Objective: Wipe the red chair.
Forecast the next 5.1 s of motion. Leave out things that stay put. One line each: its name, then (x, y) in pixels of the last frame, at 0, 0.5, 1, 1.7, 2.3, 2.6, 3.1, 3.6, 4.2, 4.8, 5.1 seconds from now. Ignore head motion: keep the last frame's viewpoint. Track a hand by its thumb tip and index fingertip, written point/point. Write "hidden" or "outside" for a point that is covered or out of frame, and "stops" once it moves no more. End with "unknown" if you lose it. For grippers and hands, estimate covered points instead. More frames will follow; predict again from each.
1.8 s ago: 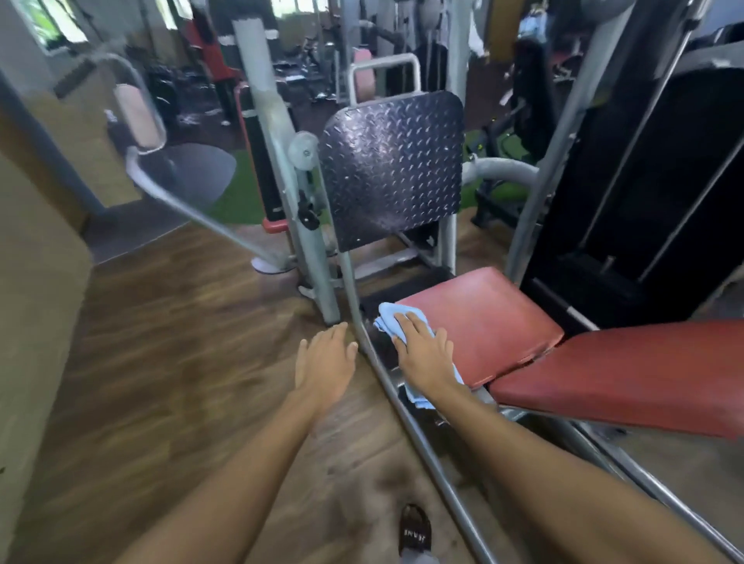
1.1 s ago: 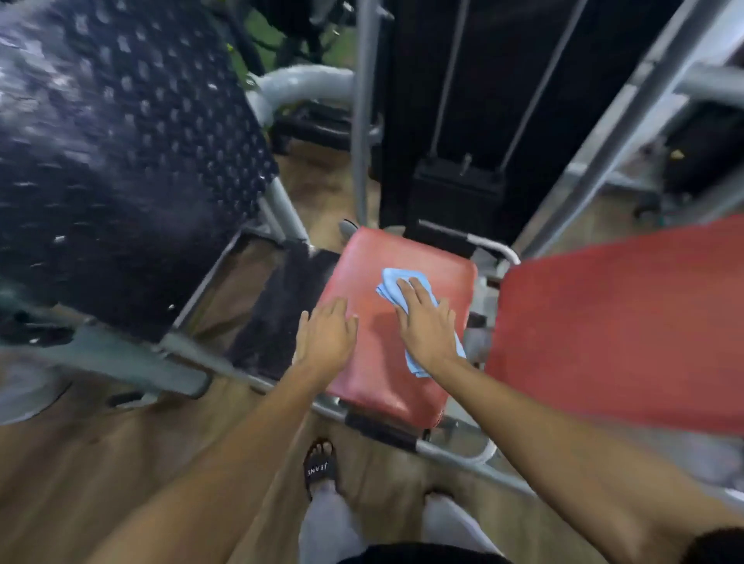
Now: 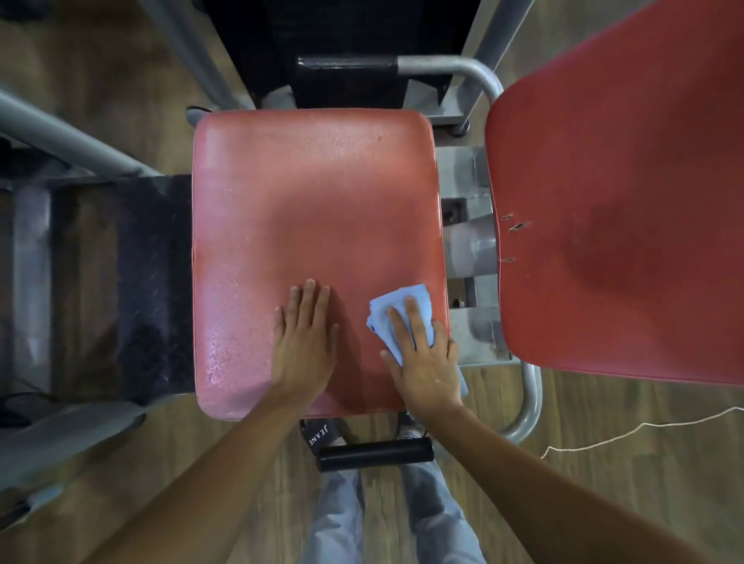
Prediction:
light blue folded cloth: (414, 343) (411, 347) (400, 283) (408, 257) (417, 254) (390, 222) (374, 182) (373, 155) (369, 156) (300, 158) (277, 155)
left hand: (330, 323)/(319, 286) (330, 321)/(318, 284) (335, 298)/(320, 265) (337, 294)/(320, 263) (428, 221)/(393, 208) (413, 190)/(396, 159) (399, 175)/(389, 144) (397, 146)/(383, 119) (393, 148)/(381, 118) (321, 149)/(309, 118) (300, 144)/(287, 115)
right hand: (388, 352)/(397, 311) (387, 366)/(395, 309) (381, 280)/(387, 242) (396, 277)/(386, 231) (428, 183)/(420, 159) (410, 177)/(408, 135) (422, 172)/(415, 128) (418, 164)/(417, 130) (410, 163)/(416, 131) (390, 165)/(391, 127) (365, 171)/(379, 132)

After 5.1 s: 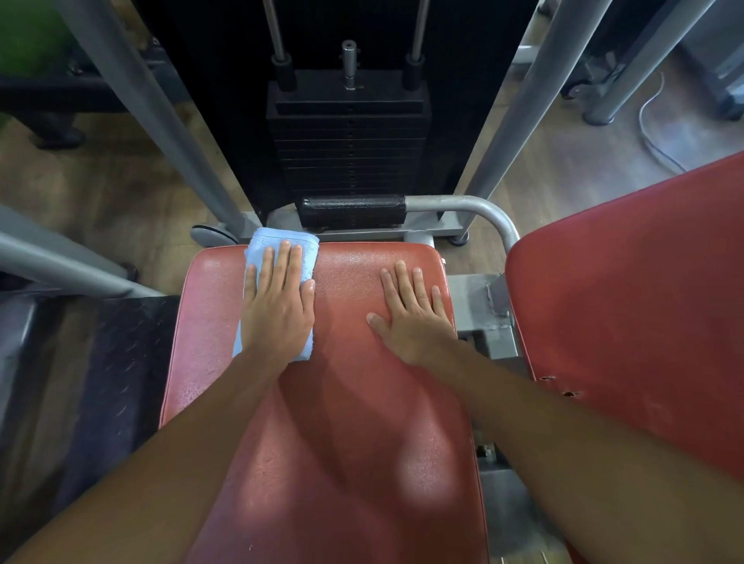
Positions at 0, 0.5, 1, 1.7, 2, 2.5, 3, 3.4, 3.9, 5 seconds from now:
light blue folded cloth: (277, 293) (227, 292) (236, 318) (358, 345) (356, 361) (321, 368) (209, 379) (194, 439) (300, 451) outside
left hand: (302, 282)/(290, 251) (249, 278)/(230, 249) (264, 303)/(236, 276) (392, 341)/(371, 303) (393, 351)/(372, 316) (343, 356)/(334, 319) (233, 360)/(218, 323) (225, 419)/(203, 377) (337, 436)/(315, 393) (221, 561)/(185, 514)
right hand: (374, 310)/(388, 268) (373, 309)/(388, 267) (373, 310)/(387, 268) (421, 327)/(415, 285) (420, 326)/(418, 285) (410, 354)/(415, 316) (406, 361)/(412, 322) (401, 393)/(405, 351) (402, 404)/(406, 359) (414, 447)/(414, 394)

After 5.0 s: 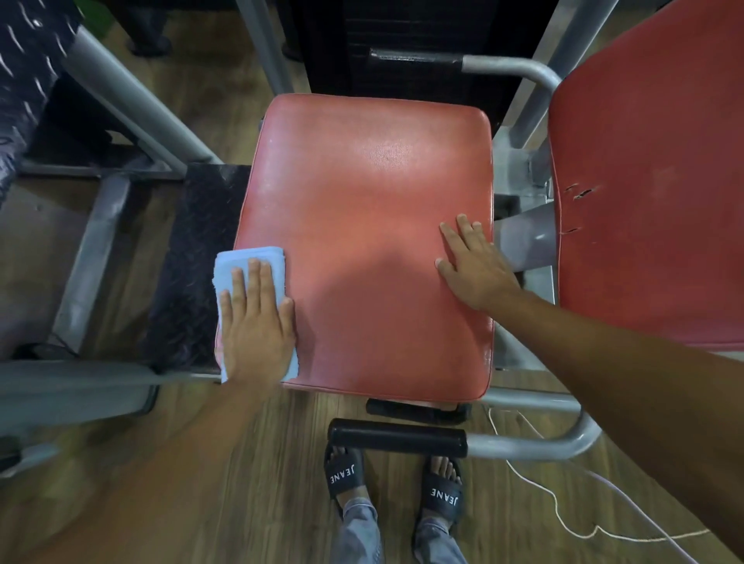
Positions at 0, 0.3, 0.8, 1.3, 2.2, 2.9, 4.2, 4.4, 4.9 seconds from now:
light blue folded cloth: (255, 314) (326, 319) (428, 322) (412, 328) (284, 294) (396, 297) (412, 267) (391, 164) hidden
left hand: (283, 300)/(258, 270) (364, 307)/(342, 272) (465, 315)/(445, 277) (437, 323)/(427, 286) (314, 281)/(291, 251) (323, 266)/(315, 242) (298, 250)/(290, 223) (204, 146)/(189, 92) unknown
right hand: (441, 257)/(448, 219) (452, 261)/(450, 224) (483, 279)/(474, 244) (480, 283)/(474, 247) (452, 278)/(464, 243) (374, 287)/(399, 252) (417, 259)/(390, 229) (377, 143)/(334, 80) unknown

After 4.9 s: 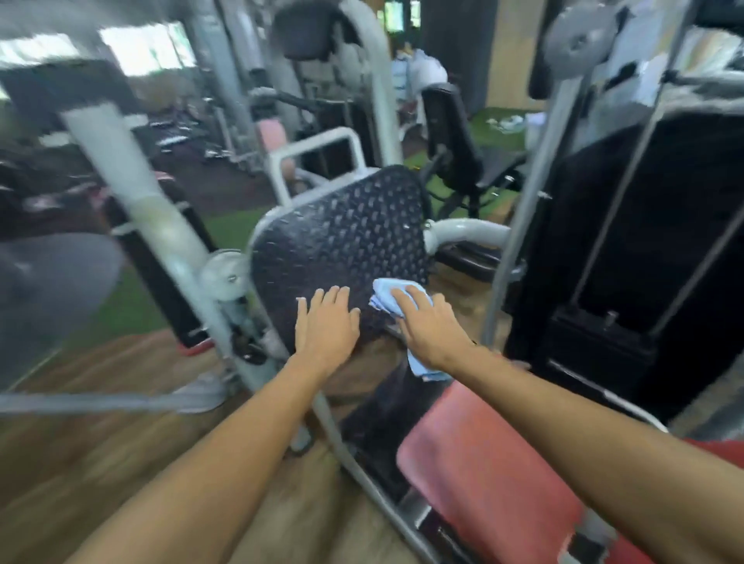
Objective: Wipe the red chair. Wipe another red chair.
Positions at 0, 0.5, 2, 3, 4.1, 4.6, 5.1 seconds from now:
light blue folded cloth: (413, 327) (85, 391) outside outside (27, 210) (99, 212) (135, 243)
left hand: (345, 308)/(335, 286) outside outside outside (6, 205)/(17, 200) (91, 203)/(104, 200) (128, 225)/(141, 223)
right hand: (398, 326)/(393, 304) (53, 390)/(48, 366) outside outside (25, 205)/(34, 194) (96, 216)/(105, 204) (132, 244)/(144, 235)

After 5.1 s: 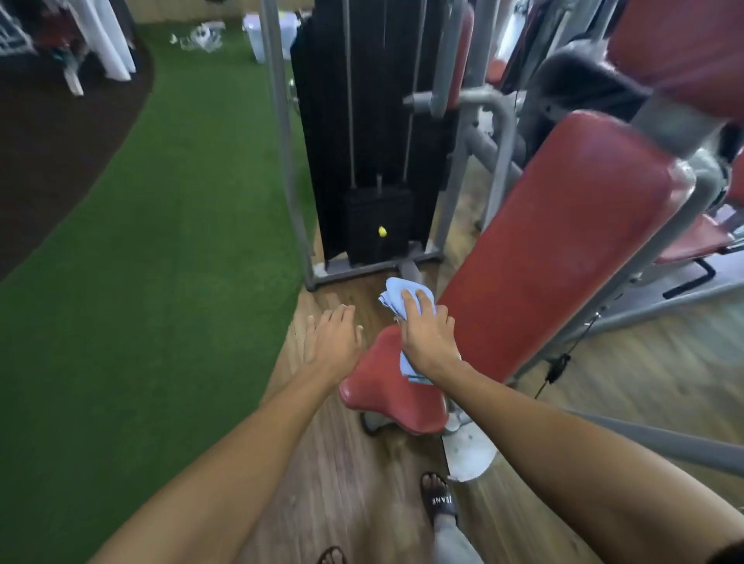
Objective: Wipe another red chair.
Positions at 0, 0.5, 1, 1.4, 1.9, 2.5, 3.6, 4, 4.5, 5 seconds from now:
light blue folded cloth: (416, 328) (428, 342) (413, 345) (409, 348) (405, 335) (406, 340) (392, 356) (380, 363) (353, 380) (359, 380)
left hand: (358, 325)/(352, 307) (386, 357)/(377, 344) (381, 359)/(371, 348) (380, 364)/(370, 352) (378, 363)/(367, 352) (378, 363)/(369, 350) (397, 350)/(389, 337) (393, 351)/(380, 340) (366, 367)/(350, 357) (374, 371)/(361, 357)
right hand: (411, 336)/(412, 304) (425, 341)/(419, 327) (412, 342)/(404, 331) (400, 349)/(400, 334) (396, 334)/(396, 321) (393, 338)/(395, 326) (410, 336)/(405, 329) (401, 355)/(397, 337) stops

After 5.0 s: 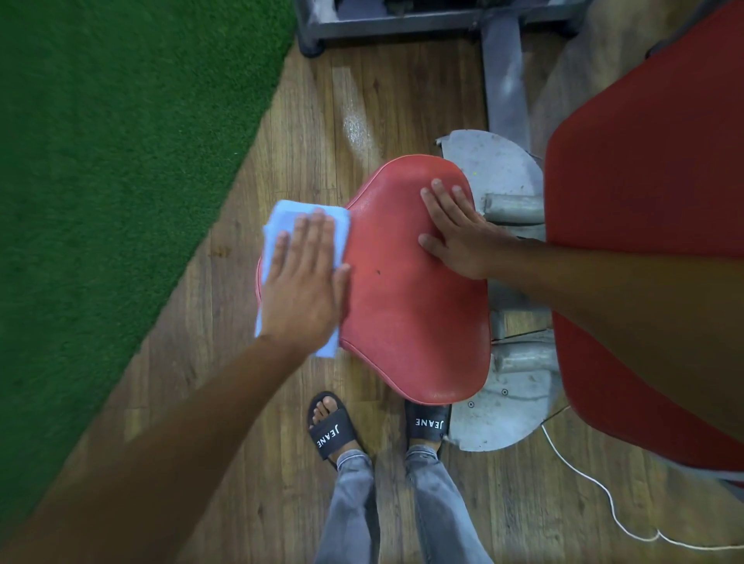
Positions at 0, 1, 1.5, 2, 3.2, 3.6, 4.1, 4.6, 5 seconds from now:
light blue folded cloth: (302, 277) (392, 332) (397, 323) (403, 312) (426, 298) (424, 293) (417, 254) (410, 243) (180, 146)
left hand: (342, 264)/(322, 222) (433, 325)/(416, 280) unknown
right hand: (421, 234)/(426, 190) (460, 248)/(468, 214) unknown

